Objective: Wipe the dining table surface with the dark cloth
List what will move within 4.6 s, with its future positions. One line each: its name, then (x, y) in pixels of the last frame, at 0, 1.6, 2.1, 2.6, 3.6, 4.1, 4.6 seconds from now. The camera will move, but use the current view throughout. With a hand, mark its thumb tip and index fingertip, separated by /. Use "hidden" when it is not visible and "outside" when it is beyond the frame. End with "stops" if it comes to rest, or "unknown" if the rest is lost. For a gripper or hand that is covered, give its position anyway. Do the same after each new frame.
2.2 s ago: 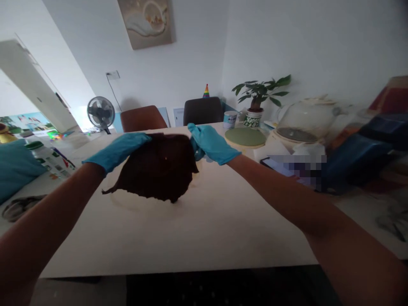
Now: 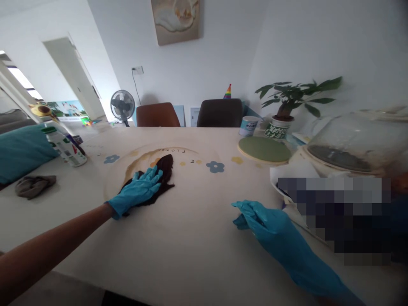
dark brown cloth: (153, 180) (136, 166) (138, 194) (200, 195) (146, 157) (106, 179) (147, 205)
left hand: (158, 187)/(163, 175) (136, 159)/(139, 154) (149, 196)/(154, 180) (216, 208)/(223, 189) (148, 150)/(148, 146) (100, 178)/(114, 172) (145, 223)/(154, 196)
right hand: (248, 209)/(228, 208) (246, 218)/(228, 215) unknown

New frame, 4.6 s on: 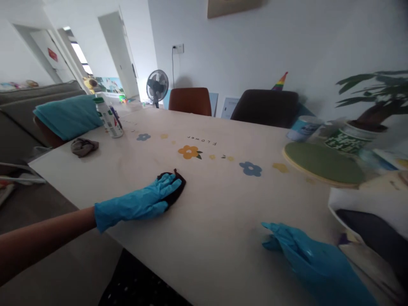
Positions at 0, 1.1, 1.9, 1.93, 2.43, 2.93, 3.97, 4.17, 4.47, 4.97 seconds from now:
dark brown cloth: (170, 189) (236, 166) (251, 183) (252, 179) (236, 145) (213, 188) (210, 141) (211, 136) (211, 146) (185, 192)
left hand: (167, 205)/(177, 182) (234, 176)/(243, 165) (248, 193)/(259, 180) (249, 188)/(259, 176) (240, 147)/(240, 140) (206, 197)/(222, 188) (210, 144)/(212, 137) (219, 142)/(215, 134) (209, 150)/(214, 143) (172, 203)/(187, 187)

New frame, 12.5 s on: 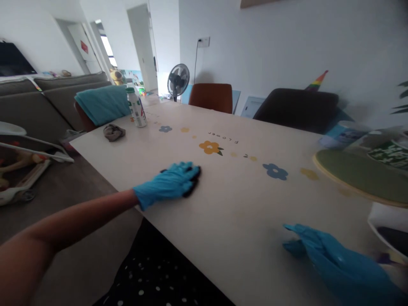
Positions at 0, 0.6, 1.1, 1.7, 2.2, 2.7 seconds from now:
dark brown cloth: (187, 178) (262, 217) (262, 213) (155, 162) (149, 166) (225, 202)

